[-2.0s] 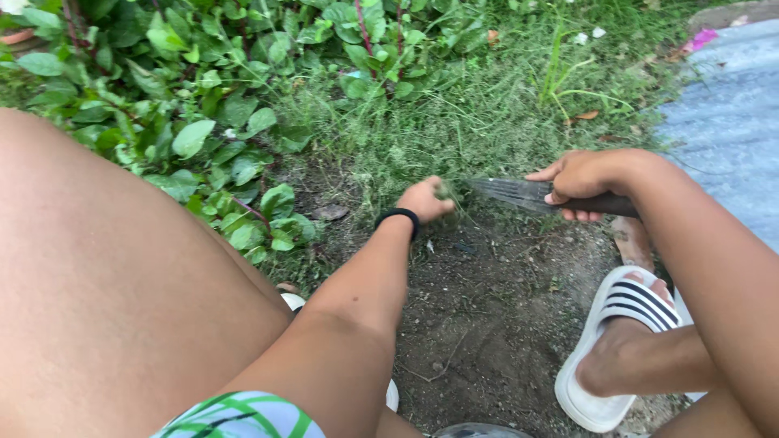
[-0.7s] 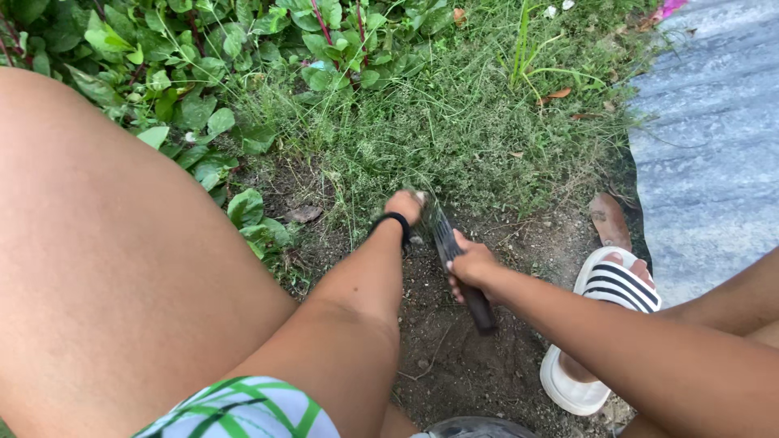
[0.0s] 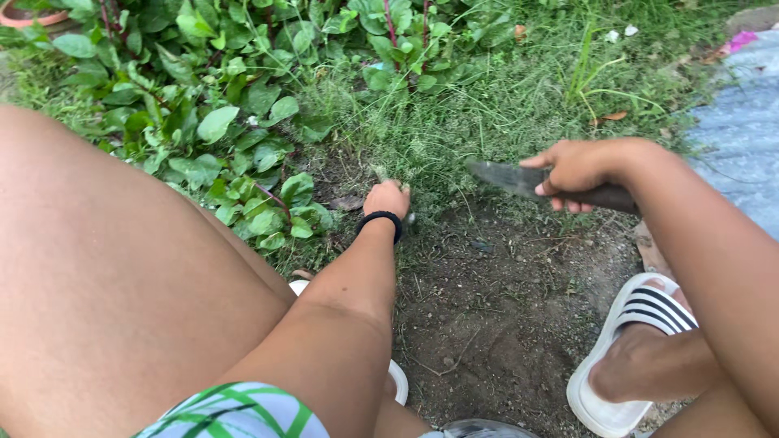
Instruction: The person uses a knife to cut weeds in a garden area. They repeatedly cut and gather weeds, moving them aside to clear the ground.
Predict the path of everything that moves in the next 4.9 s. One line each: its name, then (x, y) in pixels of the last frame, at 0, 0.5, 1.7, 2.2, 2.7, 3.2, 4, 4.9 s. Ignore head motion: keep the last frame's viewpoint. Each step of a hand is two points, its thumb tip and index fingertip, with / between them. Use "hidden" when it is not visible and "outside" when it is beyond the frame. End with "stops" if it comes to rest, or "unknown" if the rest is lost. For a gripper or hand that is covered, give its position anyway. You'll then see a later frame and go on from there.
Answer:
knife with dark brown handle: (554, 187) (507, 216) (492, 205) (476, 222) (445, 243) (439, 255) (448, 244) (468, 230)
left hand: (408, 188)/(398, 187) (411, 230)/(394, 220) (416, 212)/(413, 214) (410, 214)/(402, 217) (409, 212)/(400, 214) (402, 211)/(394, 217) stops
right hand: (537, 192)/(514, 167) (514, 217)/(476, 204) (517, 205)/(472, 201) (491, 230)/(461, 211) (459, 256)/(444, 226) (433, 252)/(431, 226) (441, 237)/(431, 226) (466, 228)/(443, 213)

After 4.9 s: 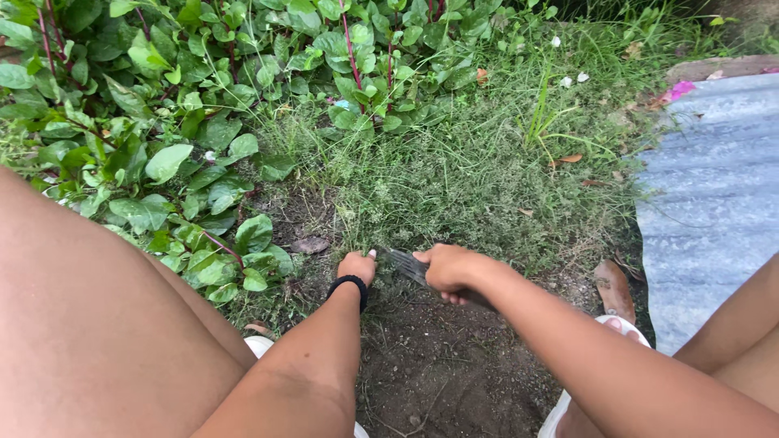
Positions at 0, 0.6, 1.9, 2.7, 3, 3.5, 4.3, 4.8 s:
knife with dark brown handle: (436, 276) (425, 283) (456, 264) (519, 254) (511, 263) (504, 265) (482, 264) (471, 266)
left hand: (372, 253)/(365, 258) (379, 253)/(369, 256) (412, 162)/(396, 165) (417, 254)/(420, 249) (406, 254)/(401, 236) (403, 258)/(391, 256) (405, 247)/(392, 245) (410, 246)/(402, 245)
right hand: (434, 276)/(411, 259) (429, 296)/(412, 267) (445, 262)/(430, 239) (512, 262)/(483, 228) (505, 271)/(476, 240) (506, 271)/(469, 256) (474, 265)/(481, 277) (489, 270)/(450, 248)

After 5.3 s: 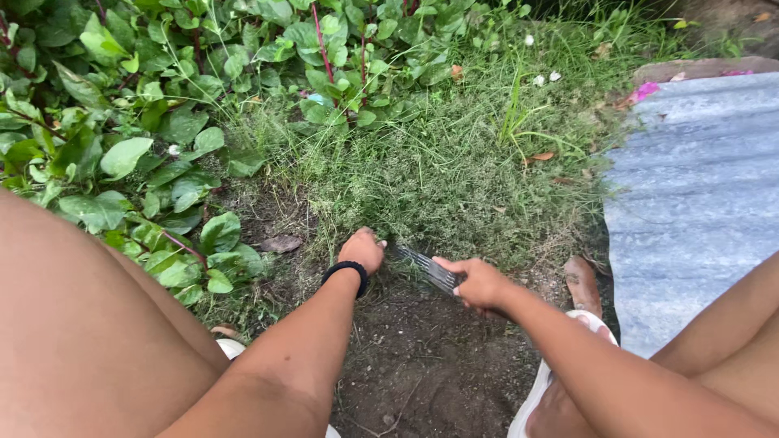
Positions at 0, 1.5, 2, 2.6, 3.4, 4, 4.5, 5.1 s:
knife with dark brown handle: (456, 285) (421, 303) (427, 283) (426, 286) (429, 293) (432, 289) (452, 256) (486, 251)
bunch of grassy weeds: hidden hidden hidden hidden hidden (373, 234) (367, 220) (359, 279)
left hand: (381, 244)/(369, 238) (369, 238)/(357, 240) (356, 236)/(352, 236) (361, 244)/(356, 243) (375, 236)/(369, 235) (364, 238)/(363, 235) (360, 222)/(356, 218) (361, 270)/(341, 266)
right hand: (459, 294)/(429, 261) (405, 285)/(398, 281) (412, 274)/(408, 279) (423, 281)/(403, 251) (416, 284)/(401, 263) (416, 283)/(403, 254) (441, 255)/(428, 230) (482, 250)/(460, 232)

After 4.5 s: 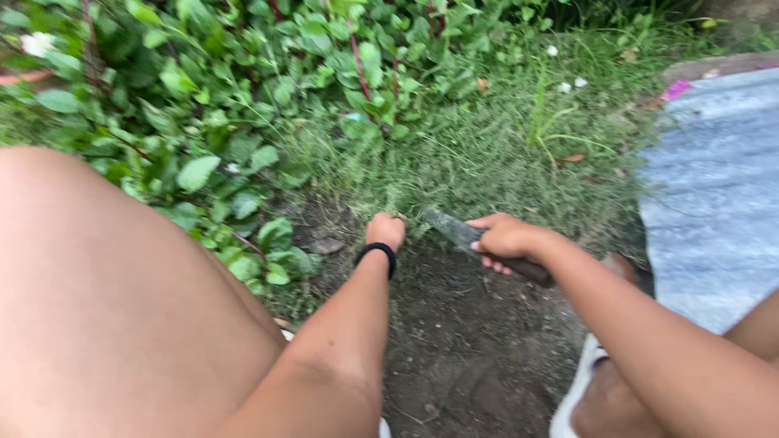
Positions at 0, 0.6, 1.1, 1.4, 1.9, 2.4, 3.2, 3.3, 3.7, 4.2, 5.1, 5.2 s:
knife with dark brown handle: (484, 245) (518, 238) (540, 246) (534, 252) (477, 275) (454, 292) (502, 250) (509, 252) (539, 250) (573, 219) (550, 256) (549, 267)
bunch of grassy weeds: (403, 218) (396, 274) (445, 226) (441, 231) (434, 241) (429, 241) (401, 247) (405, 254) (441, 266) (491, 240) (484, 249) (485, 248)
left hand: (396, 219)/(392, 217) (398, 265)/(379, 262) (441, 251)/(442, 233) (433, 243)/(432, 227) (427, 238)/(422, 229) (425, 235)/(416, 235) (396, 236)/(387, 234) (406, 246)/(392, 242) (445, 260)/(429, 254) (480, 258)/(494, 244) (476, 244)/(475, 242) (477, 247)/(475, 242)
right hand: (474, 244)/(460, 222) (514, 237)/(491, 222) (538, 240)/(513, 229) (530, 248)/(504, 236) (483, 283)/(469, 255) (447, 279)/(444, 259) (501, 253)/(472, 241) (509, 256)/(480, 246) (538, 252)/(510, 244) (569, 220)/(552, 204) (568, 265)/(549, 257) (554, 274)/(547, 272)

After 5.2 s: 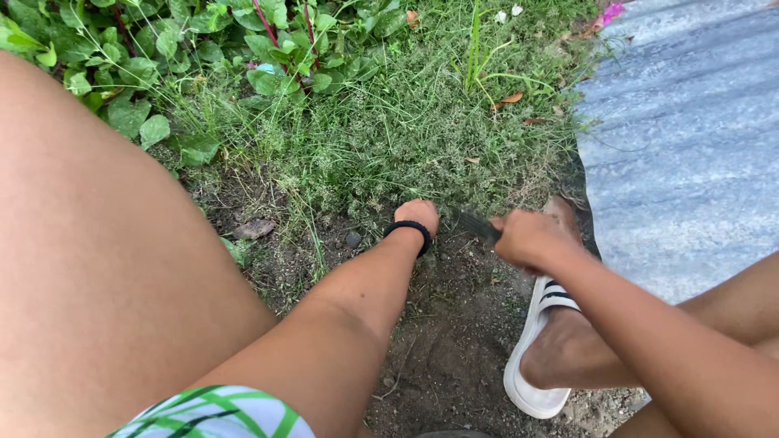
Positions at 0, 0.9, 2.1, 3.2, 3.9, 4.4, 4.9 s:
knife with dark brown handle: (499, 235) (445, 252) (509, 218) (479, 259) (479, 215) (411, 176) (353, 202)
bunch of grassy weeds: (437, 219) (424, 184) (432, 210) (420, 223) (365, 199) (277, 220) (295, 222)
left hand: (428, 219)/(426, 214) (427, 201)/(426, 201) (426, 216)/(428, 201) (424, 198)/(413, 198) (352, 183)/(347, 189) (282, 235)/(268, 235) (308, 233)/(292, 230)
right hand: (504, 243)/(497, 240) (437, 247)/(433, 235) (524, 238)/(514, 205) (480, 281)/(479, 243) (491, 239)/(471, 202) (436, 201)/(411, 165) (381, 220)/(353, 189)

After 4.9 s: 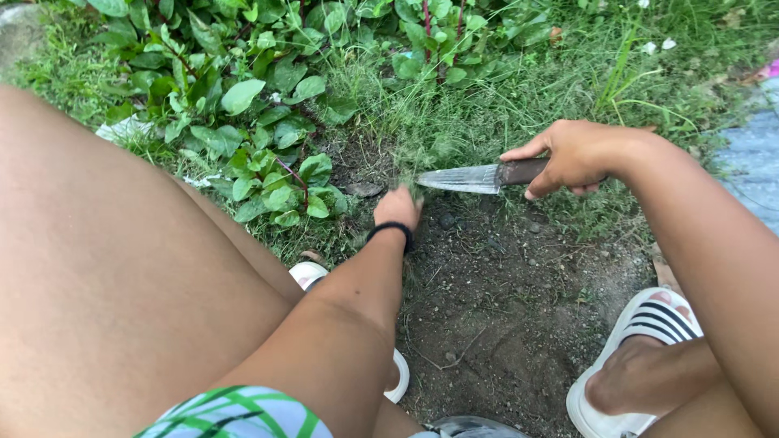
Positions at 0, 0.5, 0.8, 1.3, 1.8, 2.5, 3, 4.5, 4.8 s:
knife with dark brown handle: (503, 175) (487, 189) (476, 192) (465, 224) (445, 243) (467, 188) (481, 188) (480, 78) (421, 64)
bunch of grassy weeds: (411, 186) (406, 202) (401, 203) (399, 225) (400, 218) (406, 206) (449, 239) (418, 10) outside
left hand: (421, 200)/(406, 193) (408, 207)/(394, 203) (401, 202)/(392, 201) (400, 200)/(388, 202) (389, 179)/(382, 189) (416, 200)/(396, 204) (443, 244)/(430, 233) (418, 52)/(393, 25) (351, 31)/(311, 0)
right hand: (529, 198)/(504, 164) (517, 212)/(484, 184) (504, 213)/(474, 183) (486, 247)/(467, 214) (448, 272)/(449, 230) (479, 209)/(466, 178) (495, 212)/(479, 180) (483, 106)/(480, 107) (419, 90)/(416, 98)

